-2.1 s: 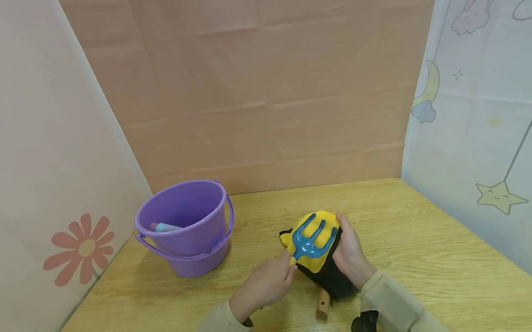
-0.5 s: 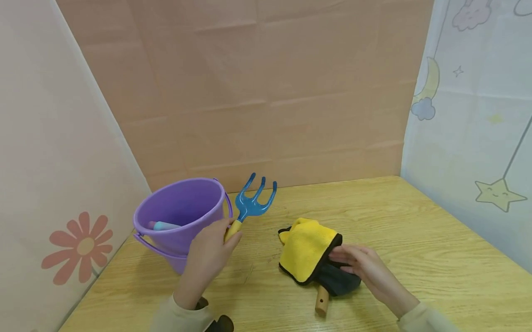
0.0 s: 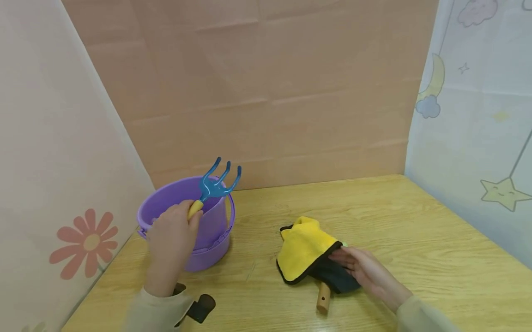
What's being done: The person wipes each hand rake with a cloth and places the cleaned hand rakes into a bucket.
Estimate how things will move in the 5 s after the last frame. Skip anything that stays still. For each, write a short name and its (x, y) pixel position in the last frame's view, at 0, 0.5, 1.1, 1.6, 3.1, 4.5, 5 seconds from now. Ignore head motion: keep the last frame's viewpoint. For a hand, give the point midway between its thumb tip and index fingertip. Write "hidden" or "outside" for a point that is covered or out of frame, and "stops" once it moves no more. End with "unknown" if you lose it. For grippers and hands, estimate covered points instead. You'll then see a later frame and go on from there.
blue hand rake with yellow handle: (209, 190) (195, 197) (198, 208) (203, 211) (175, 222) stops
green hand rake with wooden handle: (324, 295) (324, 295) (324, 295) (324, 295) (324, 295) (324, 262) (320, 255)
yellow and black cloth: (313, 254) (311, 253) (311, 253) (310, 254) (317, 246) (363, 230) (360, 233)
left hand: (198, 211) (180, 218) (187, 214) (188, 210) (221, 201) (334, 281) (330, 286)
right hand: (341, 251) (336, 255) (337, 257) (338, 257) (340, 235) (401, 218) (397, 222)

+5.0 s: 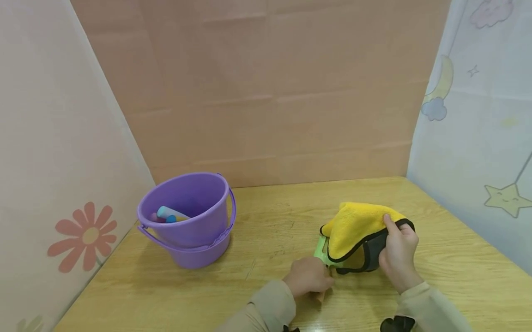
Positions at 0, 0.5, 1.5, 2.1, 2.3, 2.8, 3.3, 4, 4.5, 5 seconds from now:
green hand rake with wooden handle: (321, 257) (307, 241) (299, 233) (295, 232) (296, 235) (301, 239) (305, 241) (306, 245) (302, 244) (293, 241)
yellow and black cloth: (362, 235) (369, 230) (331, 255) (323, 251) (323, 252) (328, 256) (332, 258) (335, 261) (333, 260) (334, 250)
left hand: (330, 288) (304, 264) (297, 252) (301, 253) (301, 255) (304, 264) (305, 265) (306, 265) (300, 267) (288, 263)
right hand: (401, 225) (400, 223) (334, 234) (310, 242) (310, 238) (320, 226) (333, 218) (341, 218) (346, 214) (344, 219)

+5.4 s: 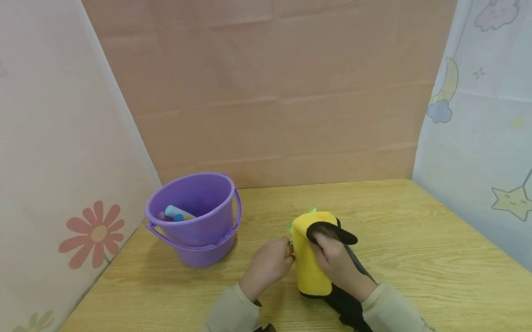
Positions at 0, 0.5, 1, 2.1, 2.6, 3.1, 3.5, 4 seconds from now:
green hand rake with wooden handle: (292, 235) (311, 211) (313, 209) (298, 239) (300, 241) (304, 243) stops
yellow and black cloth: (318, 258) (317, 256) (317, 256) (324, 260) (327, 259) (333, 259) (337, 259) (345, 251)
left hand: (295, 261) (296, 259) (296, 260) (302, 262) (303, 264) stops
right hand: (316, 247) (301, 249) (302, 245) (315, 234) (321, 229) unknown

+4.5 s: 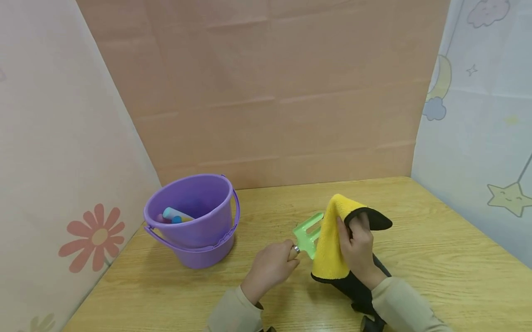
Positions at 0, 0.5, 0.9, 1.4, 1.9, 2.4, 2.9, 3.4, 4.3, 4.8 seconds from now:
green hand rake with wooden handle: hidden (300, 240) (299, 241) (299, 241) (300, 241) (301, 241) (300, 242) (300, 242) (307, 237) (314, 240)
yellow and black cloth: hidden (325, 258) (324, 259) (325, 259) (326, 259) (329, 259) (336, 258) (345, 258) (333, 262) (324, 269)

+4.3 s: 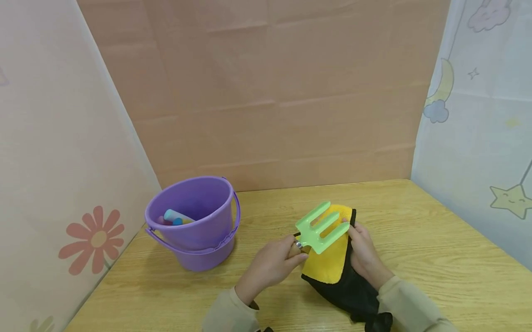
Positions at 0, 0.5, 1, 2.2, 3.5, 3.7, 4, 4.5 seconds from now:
green hand rake with wooden handle: (308, 239) (315, 242) (314, 244) (311, 249) (317, 247) stops
yellow and black cloth: (334, 264) (325, 271) (327, 272) (338, 267) (332, 273) (329, 273) (328, 277) (330, 277)
right hand: (345, 222) (334, 226) (338, 227) (356, 222) (348, 223) (345, 227) (342, 233) (342, 234)

